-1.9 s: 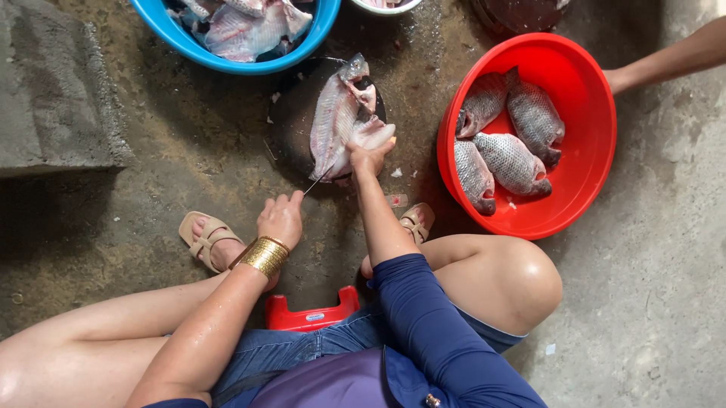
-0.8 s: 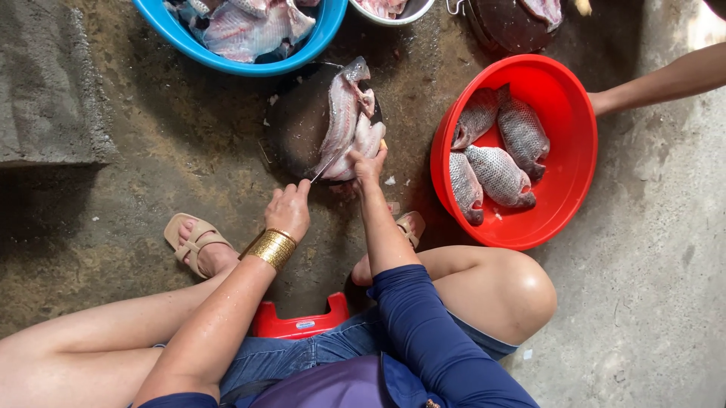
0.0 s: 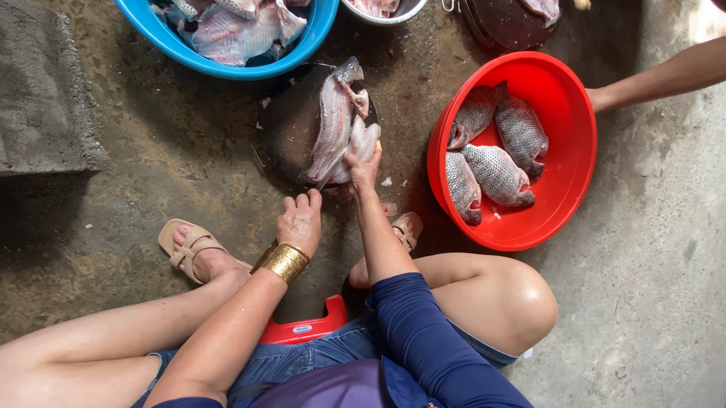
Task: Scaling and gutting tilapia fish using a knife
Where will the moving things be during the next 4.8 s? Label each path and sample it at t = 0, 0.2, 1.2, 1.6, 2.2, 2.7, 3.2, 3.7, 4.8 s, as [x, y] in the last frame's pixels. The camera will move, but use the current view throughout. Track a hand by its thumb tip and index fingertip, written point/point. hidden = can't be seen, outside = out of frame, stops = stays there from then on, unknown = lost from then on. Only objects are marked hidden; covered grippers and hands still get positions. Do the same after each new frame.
wooden-handled knife: [311, 197] [313, 194] [290, 203] [305, 194] [292, 195] [303, 187] [298, 190] [290, 190] [312, 215]
left hand: [308, 212]/[311, 195] [312, 209]/[313, 193] [285, 219]/[285, 213] [303, 202]/[320, 175] [290, 207]/[308, 185] [300, 195]/[320, 172] [295, 195]/[312, 177] [287, 195]/[306, 178] [309, 233]/[305, 200]

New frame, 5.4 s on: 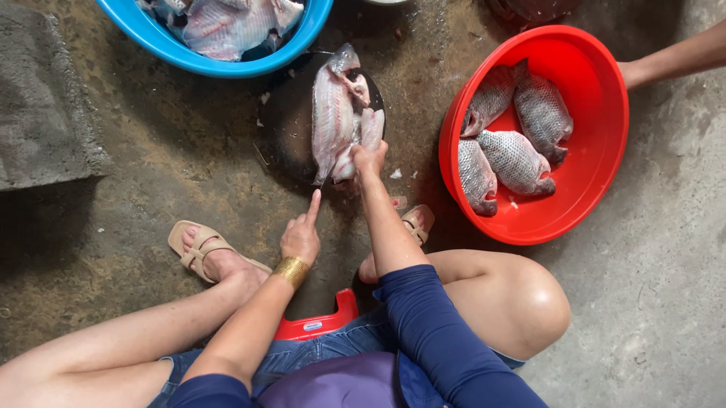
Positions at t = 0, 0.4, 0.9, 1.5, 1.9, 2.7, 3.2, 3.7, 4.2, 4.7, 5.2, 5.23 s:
wooden-handled knife: [316, 199] [311, 201] [317, 193] [323, 189] [308, 203] [326, 191] [331, 159] [325, 178] [305, 195] [330, 183] [334, 180] [335, 179]
cut-open tilapia with head: [334, 111] [324, 107] [325, 108] [336, 107] [317, 110] [315, 106] [318, 109] [319, 111] [318, 114] [320, 117] stops
pale fish fillet: [366, 136] [361, 132] [362, 132] [361, 132] [353, 127] [355, 129] [360, 132] [363, 131] [356, 132] [364, 139] stops
left hand: [312, 227]/[317, 193] [305, 236]/[310, 199] [311, 230]/[317, 194] [322, 227]/[324, 183] [293, 239]/[310, 201] [330, 220]/[319, 186] [332, 181]/[325, 150] [319, 210]/[326, 174] [296, 229]/[307, 191] [322, 211]/[330, 178] [327, 208]/[333, 176] [329, 204]/[334, 172]
right hand: [355, 152]/[374, 139] [351, 151]/[369, 137] [351, 151]/[367, 139] [349, 146]/[364, 139] [343, 148]/[356, 132] [346, 146]/[355, 136] [346, 153]/[356, 142] [349, 152]/[356, 143] [350, 151]/[366, 135] [353, 158]/[373, 147] stops

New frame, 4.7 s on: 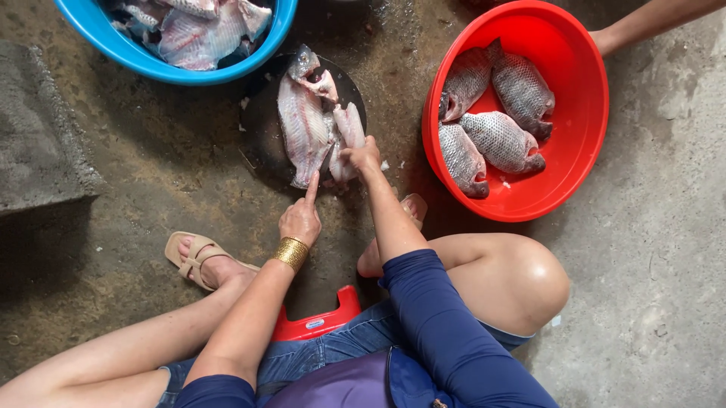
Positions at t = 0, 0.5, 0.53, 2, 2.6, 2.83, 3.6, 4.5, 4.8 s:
wooden-handled knife: [316, 178] [321, 176] [321, 174] [294, 181] [300, 186] [274, 190] [295, 177] [270, 133] [285, 139]
cut-open tilapia with head: [303, 117] [305, 118] [305, 119] [292, 114] [294, 118] [302, 114] [296, 109] [286, 106] [292, 101]
pale fish fillet: [348, 135] [349, 136] [349, 137] [330, 143] [331, 139] [340, 137] [344, 139] [323, 145] [330, 146]
left hand: [311, 207]/[316, 173] [317, 203]/[319, 171] [318, 200]/[319, 167] [281, 216]/[296, 179] [281, 209]/[306, 179] [252, 203]/[290, 180] [282, 202]/[291, 167] [247, 161]/[263, 128] [281, 143]/[295, 129]
right hand: [339, 154]/[358, 142] [341, 158]/[356, 147] [341, 157]/[356, 147] [321, 160]/[338, 153] [325, 160]/[338, 148] [332, 158]/[348, 145] [334, 151]/[357, 145] [312, 136]/[345, 106] [322, 137]/[347, 112]

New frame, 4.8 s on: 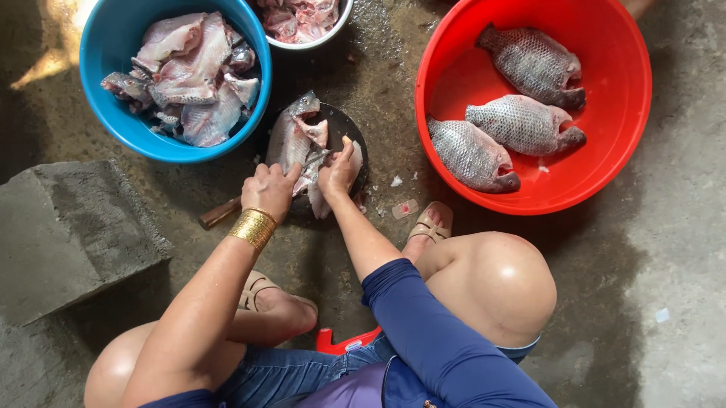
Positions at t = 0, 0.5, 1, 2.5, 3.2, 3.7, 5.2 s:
wooden-handled knife: [288, 178] [285, 154] [273, 153] [277, 168] [272, 168] [261, 158] [296, 228]
cut-open tilapia with head: [293, 142] [300, 142] [295, 148] [285, 158] [286, 158] [287, 162] [293, 156]
pale fish fillet: [337, 172] [340, 168] [338, 158] [330, 170] [320, 168] [321, 166] [334, 183]
left hand: [285, 183]/[295, 168] [293, 152]/[294, 157] [265, 151]/[273, 157] [272, 167]/[277, 165] [268, 165]/[274, 167] [252, 161]/[257, 156] [293, 245]/[295, 235]
right hand: [328, 165]/[345, 137] [329, 166]/[336, 150] [323, 166]/[327, 152] [317, 160]/[314, 157] [311, 164]/[309, 162] [316, 168]/[314, 164] [337, 181]/[359, 153]

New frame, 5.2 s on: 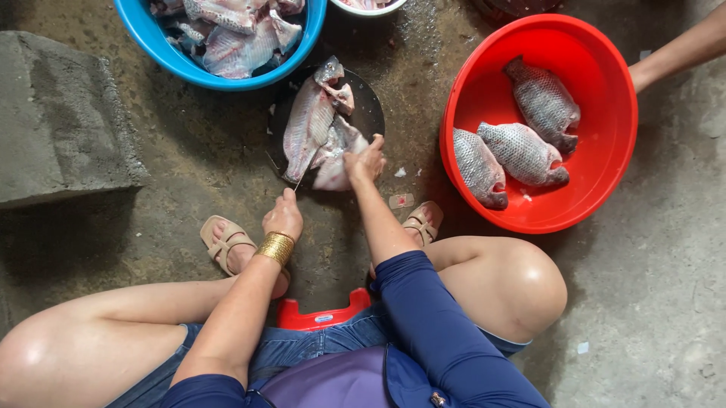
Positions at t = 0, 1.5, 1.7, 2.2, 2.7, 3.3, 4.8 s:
wooden-handled knife: [294, 193] [303, 167] [299, 170] [306, 174] [318, 201] [327, 203] [297, 193]
cut-open tilapia with head: [310, 120] [311, 116] [306, 124] [303, 125] [308, 130] [309, 127] [296, 114]
left hand: [287, 209]/[290, 200] [299, 190]/[297, 183] [296, 192]/[293, 186] [302, 195]/[300, 184] [316, 231]/[314, 222] [326, 234]/[324, 221] [292, 212]/[295, 202]
right hand: [346, 158]/[376, 137] [330, 148]/[340, 137] [327, 146]/[337, 137] [336, 156]/[349, 146] [343, 160]/[354, 151] [340, 164]/[352, 156] [344, 149]/[358, 149]

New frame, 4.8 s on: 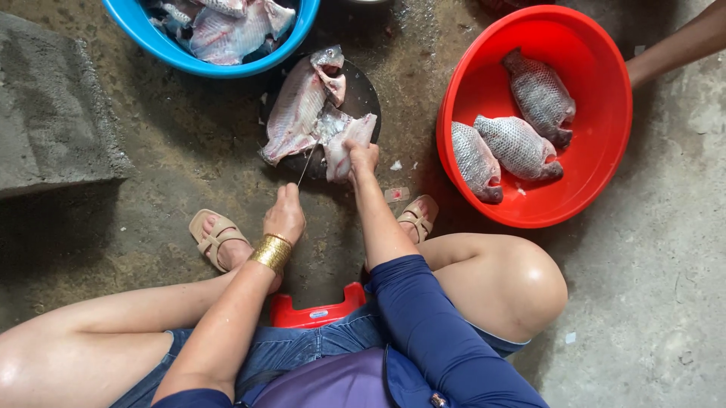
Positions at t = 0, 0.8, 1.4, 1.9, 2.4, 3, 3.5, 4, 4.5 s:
wooden-handled knife: [297, 187] [327, 160] [325, 162] [321, 162] [313, 164] [278, 142] outside outside outside
pale fish fillet: [348, 144] [357, 148] [355, 149] [355, 147] [358, 146] [398, 179] [374, 125] [365, 180] outside
left hand: [292, 206]/[296, 196] [320, 181]/[321, 175] [315, 178]/[317, 172] [307, 178]/[311, 174] [299, 182]/[301, 180] [281, 163]/[281, 159] [41, 93]/[5, 109] [18, 91]/outside [46, 98]/[15, 107]
right hand: [344, 142]/[358, 141] [347, 152]/[359, 155] [352, 149]/[364, 142] [350, 147]/[364, 136] [356, 148]/[368, 140] [396, 165]/[415, 163] [383, 122]/[389, 96] [365, 156]/[364, 165] outside

